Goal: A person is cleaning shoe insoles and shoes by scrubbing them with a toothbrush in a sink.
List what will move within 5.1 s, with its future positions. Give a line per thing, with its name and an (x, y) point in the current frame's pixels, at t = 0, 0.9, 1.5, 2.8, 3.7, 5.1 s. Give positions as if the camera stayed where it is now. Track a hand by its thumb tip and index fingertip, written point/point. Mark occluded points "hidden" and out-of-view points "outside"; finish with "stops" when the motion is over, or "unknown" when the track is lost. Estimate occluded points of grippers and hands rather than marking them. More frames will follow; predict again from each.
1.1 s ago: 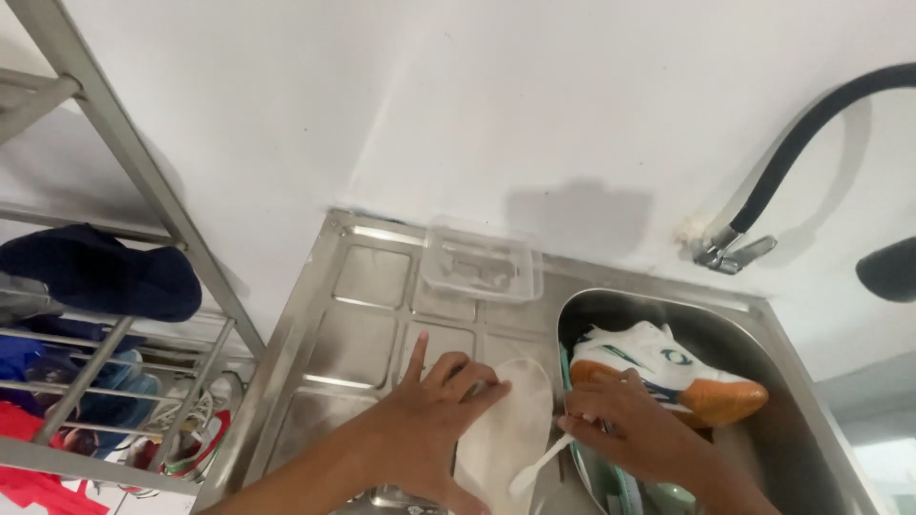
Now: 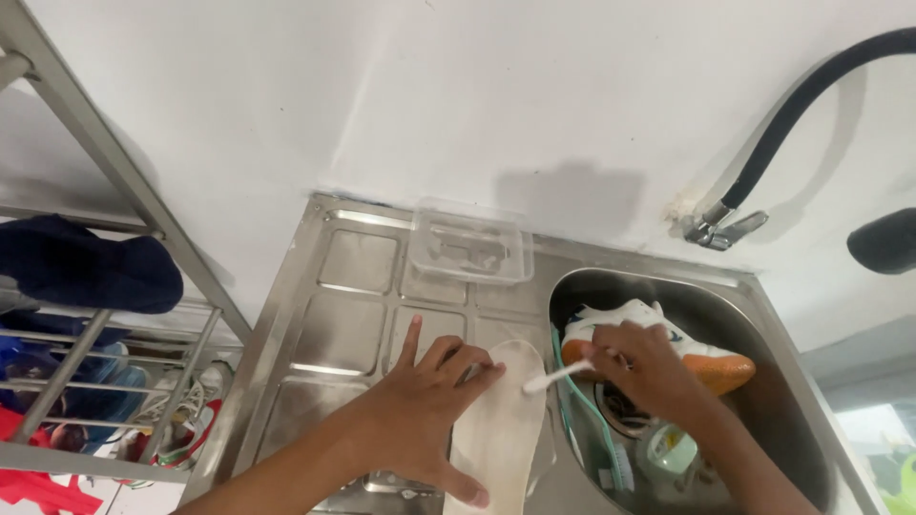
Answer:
white shoe insole: (499, 436) (523, 454) (513, 454) (518, 446) stops
white toothbrush: (567, 372) (508, 390) (469, 404) (481, 399) (474, 387) (472, 384)
left hand: (482, 509)/(503, 368) (474, 507)/(482, 468) (510, 493)/(512, 460) (508, 490)/(528, 462) (513, 495)/(527, 457) (520, 492)/(521, 462)
right hand: (584, 348)/(598, 372) (533, 374)/(562, 387) (495, 393)/(521, 409) (512, 389)/(530, 406) (505, 388)/(523, 396) (499, 375)/(502, 367)

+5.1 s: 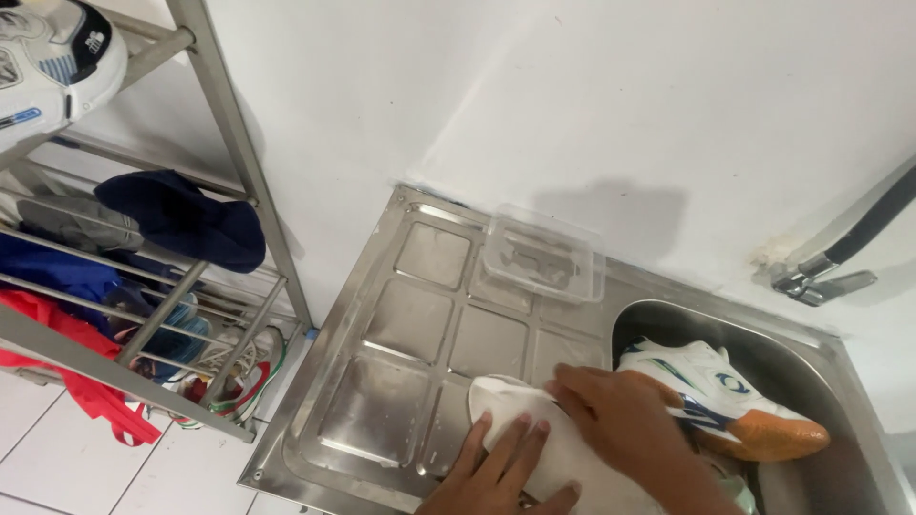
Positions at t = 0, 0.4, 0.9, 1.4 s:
white toothbrush: (527, 393) (539, 400) (559, 404) (574, 417)
right hand: (556, 389)/(558, 383) (572, 404)/(579, 412) (588, 400)/(606, 414) (597, 415)/(616, 443)

